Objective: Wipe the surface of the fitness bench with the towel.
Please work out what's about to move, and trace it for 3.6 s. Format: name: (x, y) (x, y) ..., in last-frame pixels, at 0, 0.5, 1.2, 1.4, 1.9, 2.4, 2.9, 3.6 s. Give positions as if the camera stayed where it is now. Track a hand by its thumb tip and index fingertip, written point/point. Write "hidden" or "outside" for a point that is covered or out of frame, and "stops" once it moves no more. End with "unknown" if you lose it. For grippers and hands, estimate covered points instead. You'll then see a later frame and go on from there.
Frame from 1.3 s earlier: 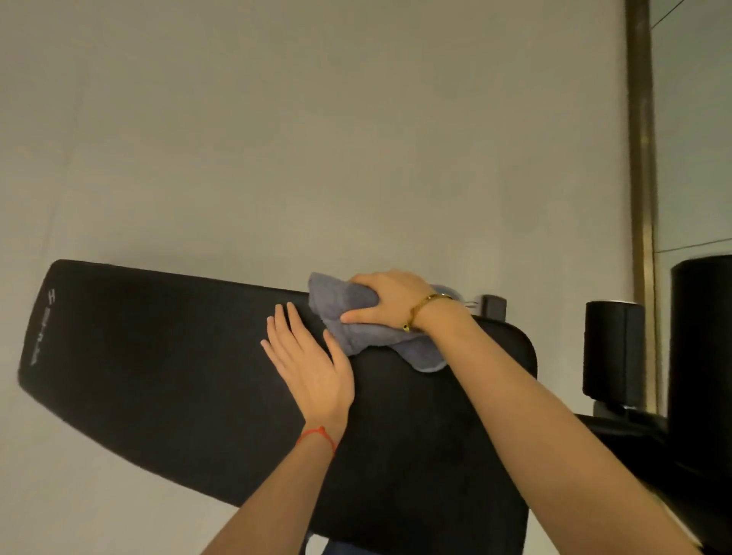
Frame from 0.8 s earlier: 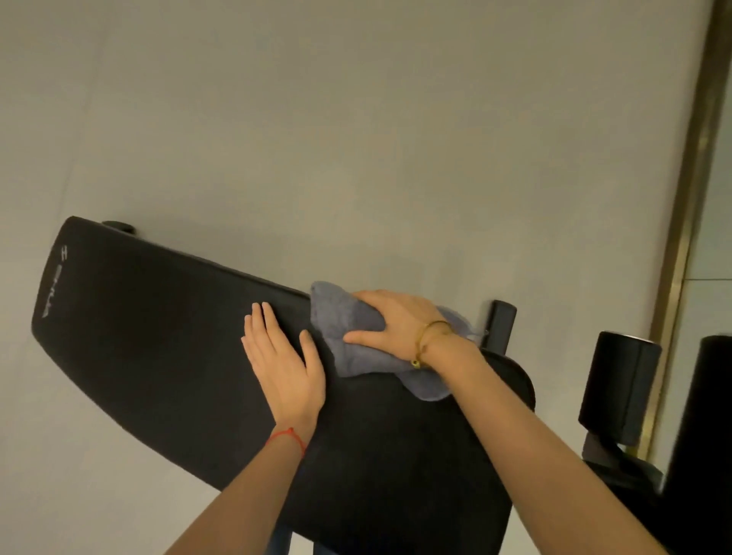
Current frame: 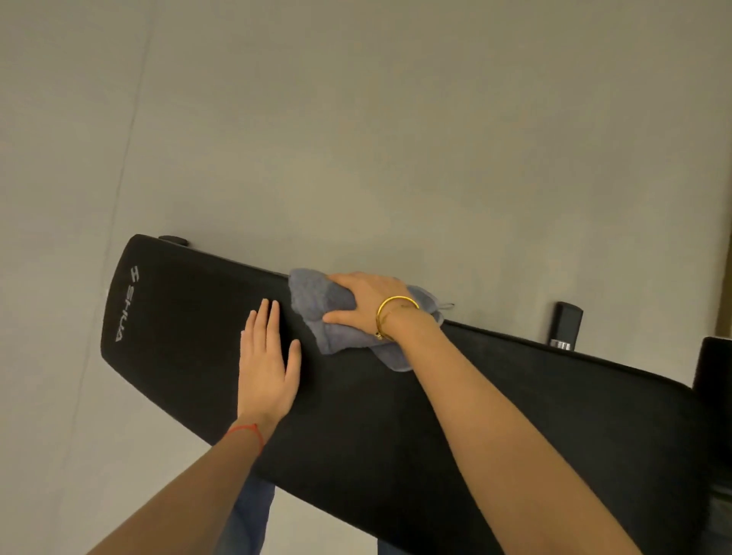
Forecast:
gray-blue towel: (357, 317) (355, 318) (263, 286) (212, 268) (155, 246) (185, 257) (276, 293) outside
left hand: (295, 340)/(274, 305) (227, 324)/(217, 289) (164, 295)/(154, 273) (147, 290)/(137, 270) (137, 289)/(126, 268) (152, 290)/(137, 270) (210, 312)/(196, 280) (158, 414)/(181, 369)
right hand: (324, 316)/(326, 282) (316, 311)/(328, 278) (232, 281)/(240, 247) (181, 264)/(192, 237) (129, 246)/(139, 227) (154, 255)/(170, 231) (246, 290)/(262, 256) (433, 524)/(503, 462)

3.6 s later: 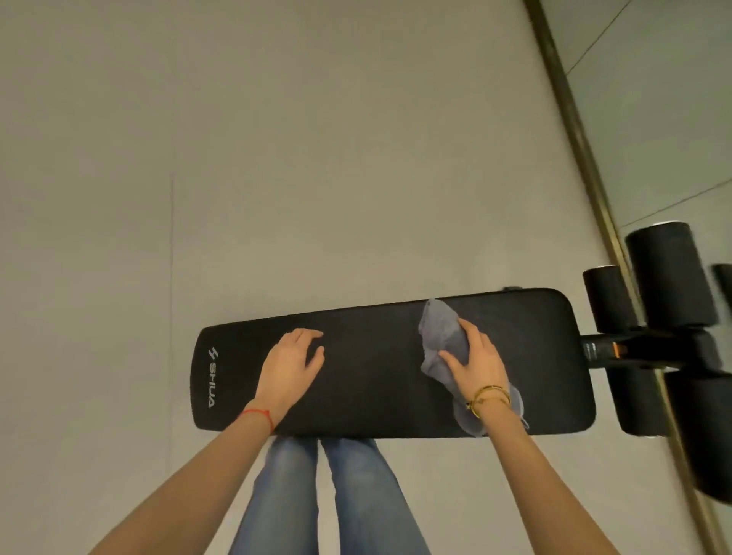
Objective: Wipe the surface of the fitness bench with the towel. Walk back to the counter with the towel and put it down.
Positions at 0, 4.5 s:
left hand: (319, 348)/(319, 333) outside

